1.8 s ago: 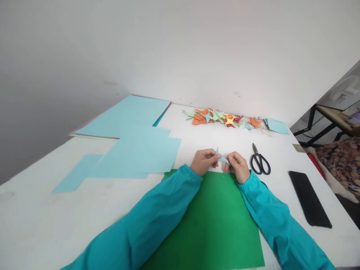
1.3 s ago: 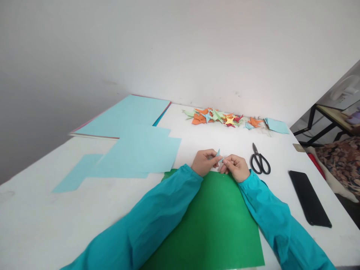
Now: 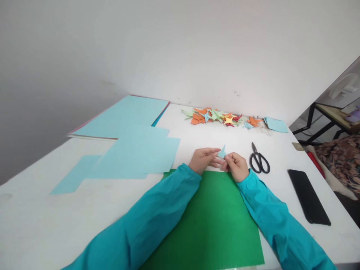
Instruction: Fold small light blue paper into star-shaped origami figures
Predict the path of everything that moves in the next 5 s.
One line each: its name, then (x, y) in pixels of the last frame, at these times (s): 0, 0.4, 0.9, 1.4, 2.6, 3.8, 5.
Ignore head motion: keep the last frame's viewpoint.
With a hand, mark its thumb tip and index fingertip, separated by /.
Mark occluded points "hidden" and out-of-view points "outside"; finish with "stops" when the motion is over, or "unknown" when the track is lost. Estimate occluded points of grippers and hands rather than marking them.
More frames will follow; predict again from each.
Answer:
right hand: (225, 156)/(225, 162) (225, 156)/(225, 161) (226, 155)/(224, 160) (225, 157)/(223, 160) (225, 156)/(222, 157) (221, 161)/(224, 163) (224, 159)/(226, 155)

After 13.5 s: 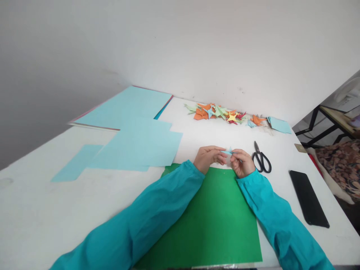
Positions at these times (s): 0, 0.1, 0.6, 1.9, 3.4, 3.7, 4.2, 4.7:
left hand: (222, 152)/(225, 150) (220, 151)/(225, 149) (230, 158)/(230, 154) (228, 158)/(228, 156) stops
right hand: (234, 155)/(233, 151) (234, 155)/(233, 151) (231, 158)/(229, 155) (231, 157)/(229, 154) (229, 157)/(229, 158) stops

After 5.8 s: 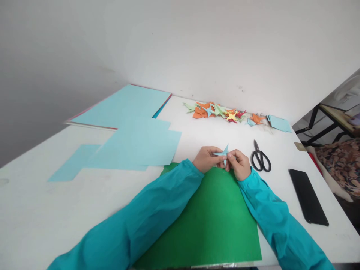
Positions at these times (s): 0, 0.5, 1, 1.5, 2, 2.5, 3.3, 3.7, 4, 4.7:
left hand: (229, 158)/(226, 157) (228, 156)/(224, 159) (226, 151)/(223, 161) (227, 155)/(222, 162) (228, 157)/(224, 163) (228, 157)/(224, 166) (223, 148)/(222, 151) (225, 153)/(223, 152) (224, 151)/(223, 155) (223, 148)/(223, 154)

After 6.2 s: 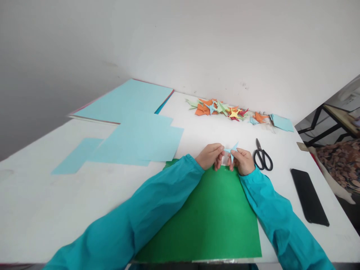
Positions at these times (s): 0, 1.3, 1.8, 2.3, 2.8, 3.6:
left hand: (226, 148)/(224, 154) (230, 148)/(223, 159) (228, 146)/(224, 155) (224, 141)/(223, 153) (232, 151)/(224, 155) (229, 149)/(225, 155)

